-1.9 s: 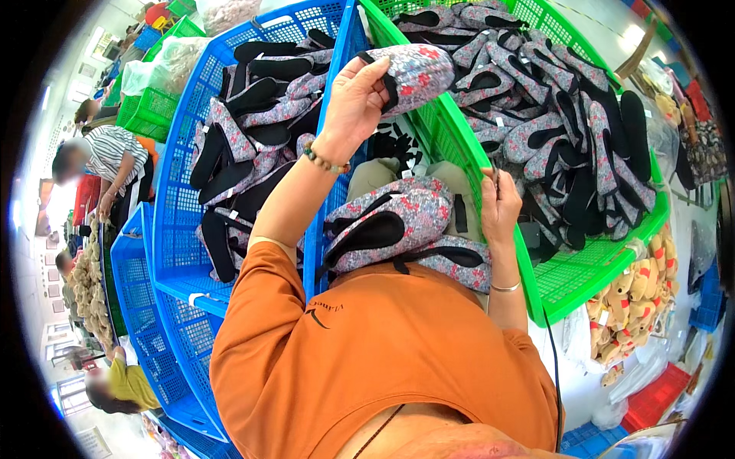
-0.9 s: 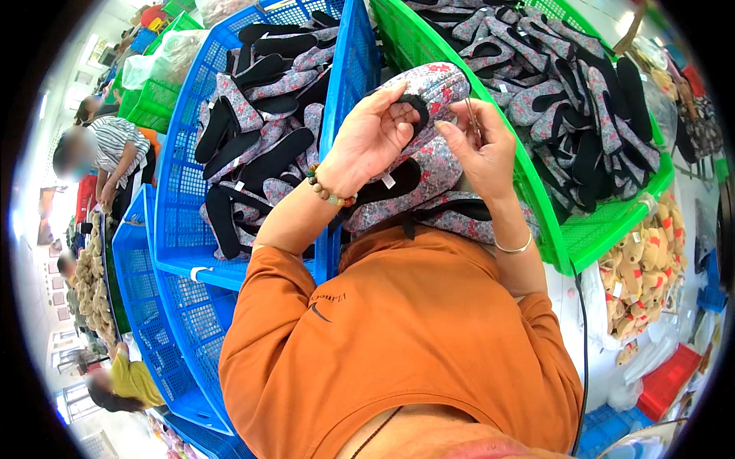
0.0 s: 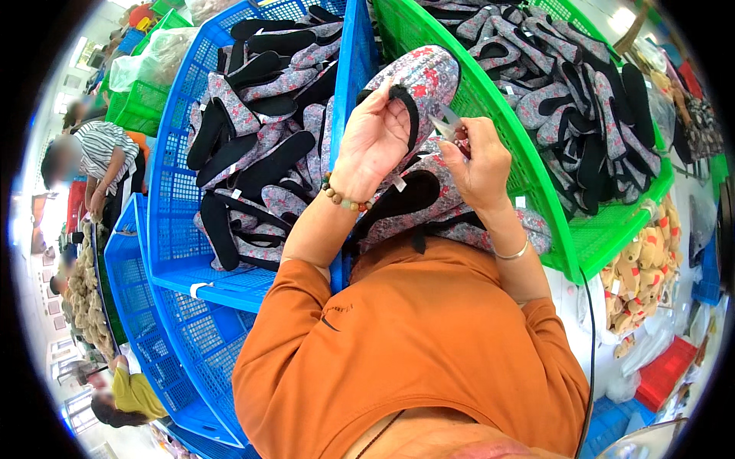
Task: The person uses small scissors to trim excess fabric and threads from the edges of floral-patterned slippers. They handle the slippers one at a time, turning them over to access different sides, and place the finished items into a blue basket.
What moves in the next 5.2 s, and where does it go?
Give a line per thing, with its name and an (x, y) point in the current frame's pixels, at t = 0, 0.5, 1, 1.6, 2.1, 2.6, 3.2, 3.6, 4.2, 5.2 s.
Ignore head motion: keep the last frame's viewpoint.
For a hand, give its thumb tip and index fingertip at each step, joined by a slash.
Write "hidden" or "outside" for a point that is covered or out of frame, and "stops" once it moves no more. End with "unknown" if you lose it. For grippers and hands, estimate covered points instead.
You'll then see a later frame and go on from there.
floral slipper with black sole: (413, 96) (410, 95) (424, 108) (438, 138) (442, 146) (455, 142) (399, 217) (387, 221) stops
small thread scissors: (450, 126) (430, 128) (470, 126) (518, 135) (514, 131) (524, 136) (471, 139) (450, 147) (434, 167) (431, 162)
left hand: (382, 89)/(401, 75) (377, 92)/(397, 77) (388, 81)/(410, 76) (451, 121)/(459, 130) (449, 133)/(451, 119) (461, 112)/(484, 108) (427, 155)/(434, 160) (412, 154)/(418, 166) stops
right hand: (435, 141)/(459, 129) (415, 137)/(440, 131) (456, 130)/(472, 131) (484, 133)/(515, 114) (489, 135)/(487, 128) (482, 139)/(521, 117) (449, 166)/(450, 146) (426, 170)/(438, 160) (431, 181)/(460, 182) (427, 172)/(453, 178)

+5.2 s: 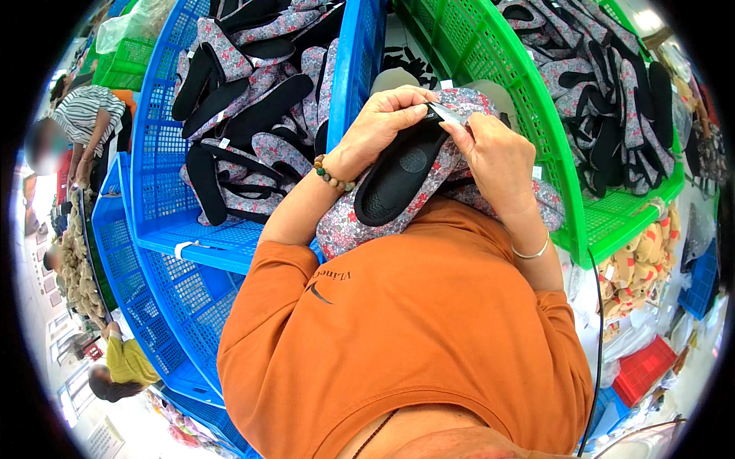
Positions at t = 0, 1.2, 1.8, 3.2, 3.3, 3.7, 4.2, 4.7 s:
floral slipper with black sole: (393, 180) (401, 79) (393, 83) (407, 124) (404, 128) (415, 122) (427, 131) (433, 132)
small thread scissors: (451, 117) (447, 139) (474, 120) (532, 101) (528, 101) (542, 106) (548, 115) (549, 94)
left hand: (425, 109)/(432, 115) (393, 0)/outside (355, 42)/(387, 42) (338, 143)/(381, 92) (376, 159)/(402, 95) (399, 114)/(415, 73) (413, 119)/(430, 88) (421, 126)/(431, 89)
right hand: (447, 127)/(474, 138) (419, 160)/(428, 149) (441, 151)/(452, 149) (491, 108)/(500, 116) (486, 111)/(493, 114) (500, 111)/(498, 105) (504, 109)/(511, 109) (519, 101)/(514, 108)

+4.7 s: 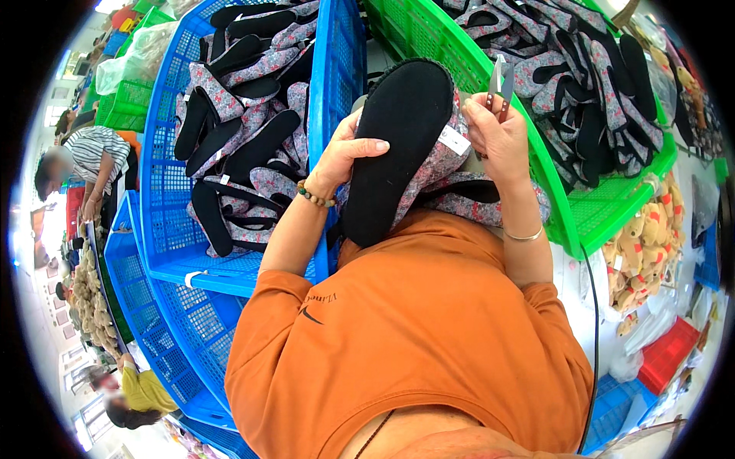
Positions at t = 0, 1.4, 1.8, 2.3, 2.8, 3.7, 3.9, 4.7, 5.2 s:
floral slipper with black sole: (400, 147) (390, 145) (391, 145) (390, 147) (383, 147) (386, 151) (387, 154) (395, 153) (396, 157)
small thread scissors: (500, 90) (460, 120) (462, 123) (456, 114) (469, 102) (460, 110) (475, 108) (421, 124) (479, 132)
left hand: (385, 143)/(394, 108) (371, 136)/(385, 107) (372, 136)/(385, 106) (371, 137)/(387, 110) (361, 132)/(382, 109) (366, 135)/(387, 107) (371, 139)/(391, 113) (394, 146)/(401, 115) (378, 140)/(395, 113)
right hand: (471, 103)/(468, 111) (447, 130)/(463, 129) (451, 134)/(468, 135) (450, 121)/(453, 130) (456, 114)/(467, 125) (446, 120)/(457, 119) (449, 118)/(450, 121) (412, 142)/(423, 137) (473, 144)/(493, 132)

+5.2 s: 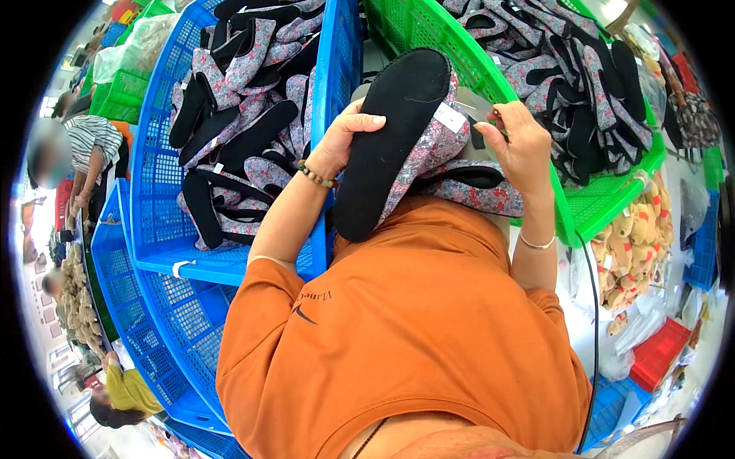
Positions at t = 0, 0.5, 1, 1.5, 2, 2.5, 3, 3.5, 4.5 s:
floral slipper with black sole: (399, 140) (396, 142) (395, 143) (395, 143) (388, 121) (419, 134) (395, 116) (399, 119) (407, 142)
small thread scissors: (480, 115) (471, 115) (460, 113) (465, 114) (453, 115) (443, 116) (478, 124) (457, 136) (480, 123)
left hand: (382, 121)/(398, 99) (382, 124)/(400, 102) (384, 122)/(399, 103) (385, 124)/(400, 103) (359, 81)/(387, 79) (403, 115)/(413, 94) (441, 164)/(419, 165) (430, 162)/(450, 124) (449, 131)/(447, 125)
right hand: (475, 126)/(494, 116) (462, 129)/(482, 117) (462, 124)/(481, 119) (462, 128)/(480, 126) (430, 169)/(439, 166) (434, 129)/(439, 131) (453, 124)/(463, 120) (454, 149)/(467, 132) (476, 158)/(464, 132)

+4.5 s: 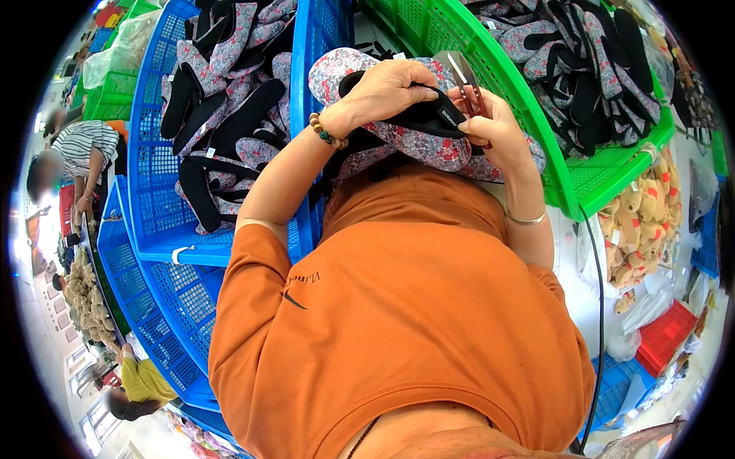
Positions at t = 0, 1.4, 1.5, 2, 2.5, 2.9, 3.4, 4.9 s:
floral slipper with black sole: (396, 110) (190, 175) stops
small thread scissors: (466, 86) (454, 102) (460, 98) (490, 83) (518, 70) (450, 87) (481, 57) (419, 78)
floral slipper with black sole: (394, 110) (394, 110) (394, 110) (394, 110) (394, 111) (386, 95) (406, 82) (390, 91)
left hand: (434, 95)/(432, 89) (374, 152)/(371, 151) (375, 152)/(373, 152) (376, 153)/(372, 153) (380, 149)/(373, 148) (367, 52)/(393, 57) (388, 93)/(395, 60) (402, 48)/(410, 43)
right hand: (463, 122)/(450, 96) (436, 106)/(436, 96) (416, 112)/(423, 98) (444, 92)/(457, 92) (492, 70)/(495, 77) (428, 98)/(440, 64) (470, 70)/(452, 68) (411, 93)/(427, 86)

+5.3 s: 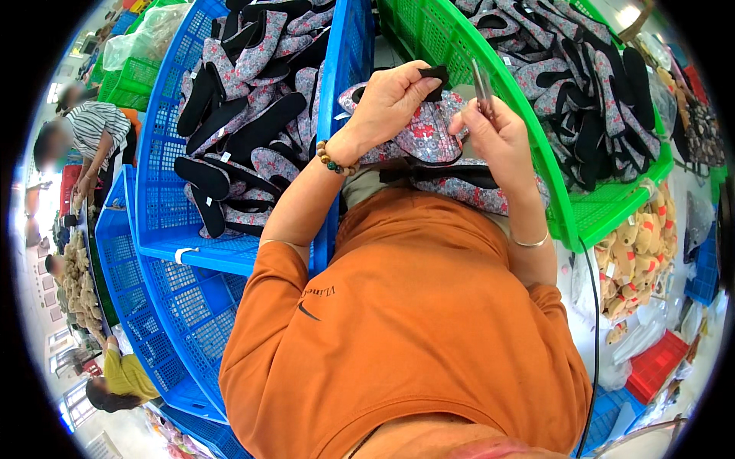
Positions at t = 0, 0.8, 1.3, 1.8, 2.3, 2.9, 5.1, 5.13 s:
small thread scissors: (482, 92) (486, 100) (492, 105) (463, 74) (470, 62) (445, 125) (494, 225) (494, 224)
floral slipper with black sole: (427, 124) (433, 129) (416, 132) (414, 133) (401, 133) (393, 151) (446, 232) (446, 232)
left hand: (435, 82)/(433, 81) (441, 94)/(440, 94) (424, 81)/(432, 86) (410, 72)/(429, 77) (409, 108)/(416, 97) (405, 95)/(419, 102) (502, 219)/(504, 213) (502, 219)/(504, 212)
right hand: (461, 116)/(461, 124) (469, 122)/(470, 131) (458, 120)/(468, 96) (431, 96)/(436, 100) (437, 84)/(433, 88) (443, 149)/(467, 136) (489, 236)/(507, 220) (489, 235)/(507, 220)

